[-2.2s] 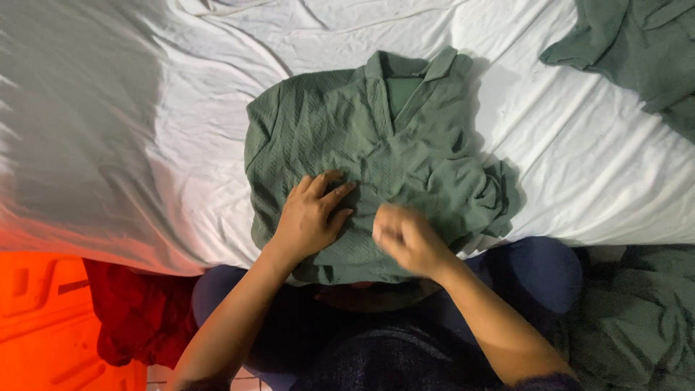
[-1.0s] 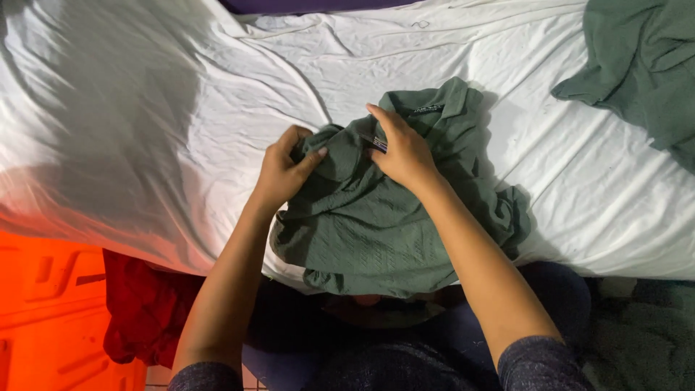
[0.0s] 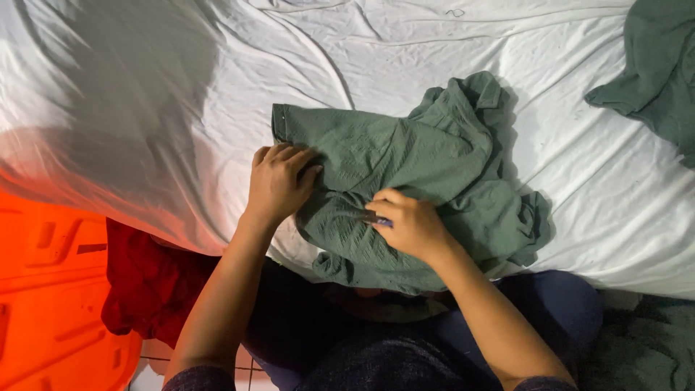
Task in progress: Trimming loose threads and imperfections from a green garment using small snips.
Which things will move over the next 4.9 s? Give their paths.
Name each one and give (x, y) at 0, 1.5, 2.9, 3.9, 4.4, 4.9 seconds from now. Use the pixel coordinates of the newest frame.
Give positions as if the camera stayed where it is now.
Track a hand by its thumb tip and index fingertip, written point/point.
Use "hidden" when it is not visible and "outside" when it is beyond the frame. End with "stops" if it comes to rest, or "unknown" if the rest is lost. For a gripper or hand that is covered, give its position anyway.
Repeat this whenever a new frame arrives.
green collared shirt: (407, 179) (399, 181) (399, 181) (411, 188) (414, 184) (423, 194)
small purple thread snips: (375, 218) (410, 214) (404, 134) (369, 225) (427, 305) (500, 182)
left hand: (315, 167)/(314, 153) (280, 145)/(280, 148) (333, 146)/(329, 150) (347, 221)/(349, 209) (328, 231)/(324, 229) (406, 197)/(414, 152)
right hand: (376, 216)/(369, 205) (390, 213)/(387, 218) (384, 139)/(385, 140) (367, 226)/(371, 225) (409, 317)/(411, 315) (478, 195)/(496, 180)

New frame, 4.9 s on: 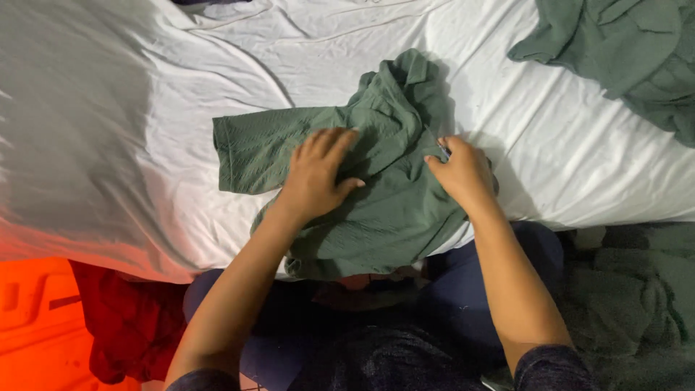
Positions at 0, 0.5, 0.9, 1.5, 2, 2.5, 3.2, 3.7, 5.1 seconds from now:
green collared shirt: (369, 174) (350, 178) (360, 186) (335, 177) (338, 155) (349, 146) (350, 164) (345, 162) (339, 160)
small purple thread snips: (442, 149) (439, 135) (367, 110) (447, 90) (467, 56) (402, 166) (390, 128) (349, 133) (365, 170)
left hand: (354, 181)/(352, 136) (245, 144)/(245, 131) (344, 137)/(319, 86) (266, 121)/(239, 97) (260, 111)/(223, 82) (319, 173)/(320, 142) (316, 157)/(314, 139) (315, 157)/(312, 150) (314, 144)/(315, 143)
right hand: (425, 166)/(439, 148) (416, 148)/(431, 112) (351, 118)/(346, 98) (421, 100)/(423, 93) (444, 62)/(450, 56) (397, 180)/(400, 159) (372, 133)/(376, 125) (342, 135)/(345, 133) (369, 159)/(349, 160)

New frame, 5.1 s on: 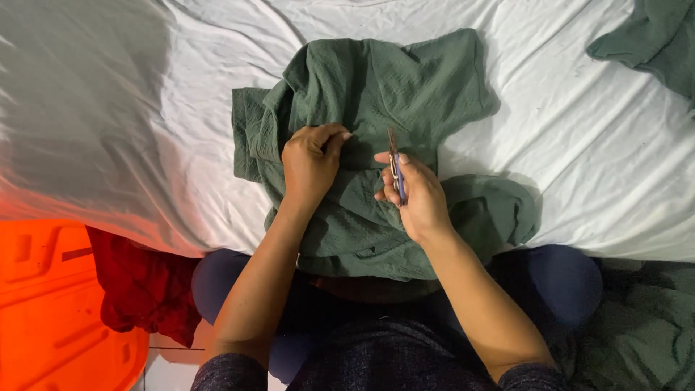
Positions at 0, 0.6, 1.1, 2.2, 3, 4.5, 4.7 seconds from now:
green collared shirt: (369, 157) (370, 155) (381, 143) (384, 140) (375, 149) (375, 164) (364, 161)
small purple thread snips: (396, 171) (397, 177) (369, 170) (360, 162) (399, 195) (521, 163) (472, 196)
left hand: (343, 134)/(345, 133) (358, 130)/(356, 130) (344, 132)/(346, 135) (341, 137)/(344, 137) (374, 255)/(381, 258) (324, 213)/(313, 212) (316, 203)/(316, 206)
right hand: (403, 159)/(379, 156) (405, 167)/(378, 166) (378, 162)/(352, 170) (358, 143)/(359, 160) (400, 204)/(386, 209) (500, 165)/(501, 164) (445, 189)/(446, 186)

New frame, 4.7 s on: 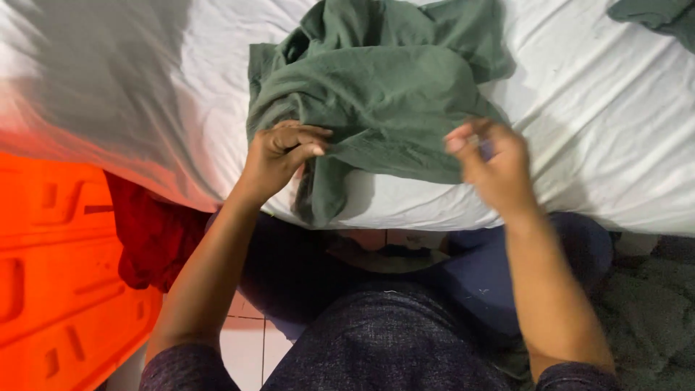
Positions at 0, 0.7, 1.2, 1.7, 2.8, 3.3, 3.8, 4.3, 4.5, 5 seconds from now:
green collared shirt: (375, 103) (371, 105) (383, 102) (383, 91) (362, 90) (440, 11) (399, 88) (405, 78) (393, 87) (350, 23)
small purple thread snips: (481, 147) (373, 173) (509, 160) (515, 115) (433, 85) (486, 63) (552, 37) (636, 3) (521, 51) outside
left hand: (326, 147)/(326, 150) (349, 193)/(340, 163) (355, 177)/(358, 162) (436, 163)/(441, 134) (339, 137)/(313, 100) (326, 59)/(302, 58) (309, 89)/(302, 69) (246, 47)/(254, 50) (255, 41)/(262, 50) outside
right hand: (454, 140)/(455, 136) (348, 175)/(352, 177) (481, 162)/(482, 159) (490, 128)/(493, 128) (434, 93)/(429, 74) outside (498, 70)/(526, 44) (605, 11)/(616, 1) (494, 58)/(519, 23) outside

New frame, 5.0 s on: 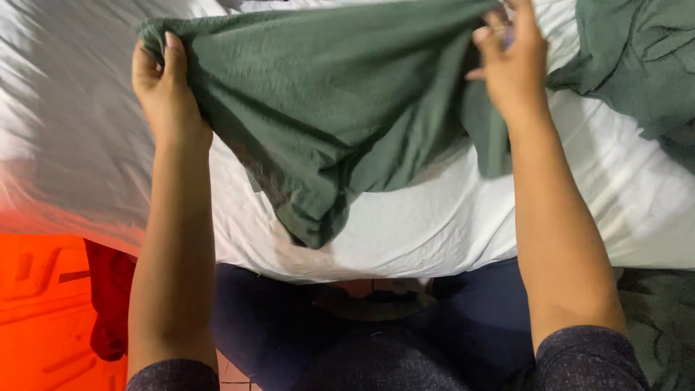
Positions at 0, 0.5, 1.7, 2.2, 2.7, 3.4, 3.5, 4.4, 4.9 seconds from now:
green collared shirt: (331, 103) (353, 113) (382, 114) (387, 117) (396, 104) (407, 150) (407, 150) (408, 148) (399, 151)
small purple thread snips: (505, 33) (423, 146) (539, 118) (380, 204) (486, 89) (483, 218) (444, 217) (386, 222) (431, 177)
left hand: (174, 40)/(169, 41) (302, 210)/(299, 173) (254, 141)/(259, 154) (320, 210)/(324, 148) (268, 105)/(266, 84) (278, 207)/(281, 203) (284, 190)/(277, 173) (302, 173)/(297, 159) (262, 139)/(263, 143)
right hand: (485, 36)/(495, 8) (416, 149)/(424, 143) (524, 128)/(528, 109) (364, 204)/(367, 193) (489, 96)/(486, 71) (453, 228)/(457, 205) (424, 226)/(426, 199) (384, 225)/(381, 219) (414, 169)/(418, 170)

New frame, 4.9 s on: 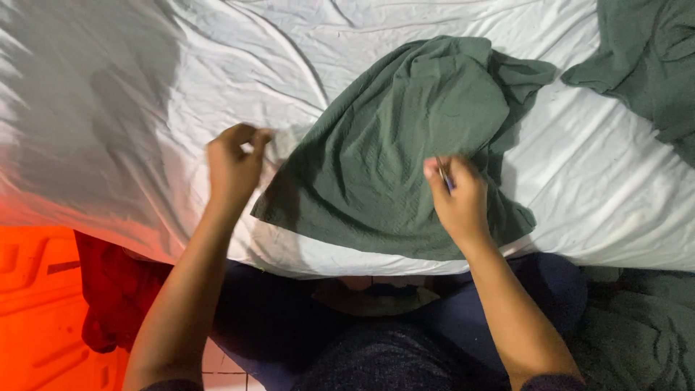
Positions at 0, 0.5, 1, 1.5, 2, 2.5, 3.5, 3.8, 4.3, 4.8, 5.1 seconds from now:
green collared shirt: (413, 147) (414, 156) (415, 147) (415, 147) (406, 140) (381, 157) (371, 156) (366, 156) (374, 172) (370, 168) (360, 167)
small purple thread snips: (445, 176) (457, 122) (527, 140) (479, 249) (535, 65) (555, 172) (556, 153) (468, 152) (514, 137) (513, 99) (504, 124)
left hand: (268, 129)/(269, 134) (355, 91)/(351, 88) (319, 104)/(319, 109) (324, 244)/(337, 232) (317, 60)/(317, 70) (262, 193)/(249, 191) (234, 183)/(216, 191) (265, 170)/(234, 146) (276, 150)/(262, 126) (271, 119)/(266, 114) (244, 114)/(240, 113)
right hand: (428, 166)/(432, 168) (443, 121)/(451, 118) (492, 130)/(487, 134) (456, 243)/(442, 238) (509, 63)/(526, 60) (530, 174)/(530, 174) (520, 160)/(525, 156) (450, 160)/(466, 145) (480, 145)/(496, 122) (494, 110)/(499, 95) (487, 131)/(495, 115)

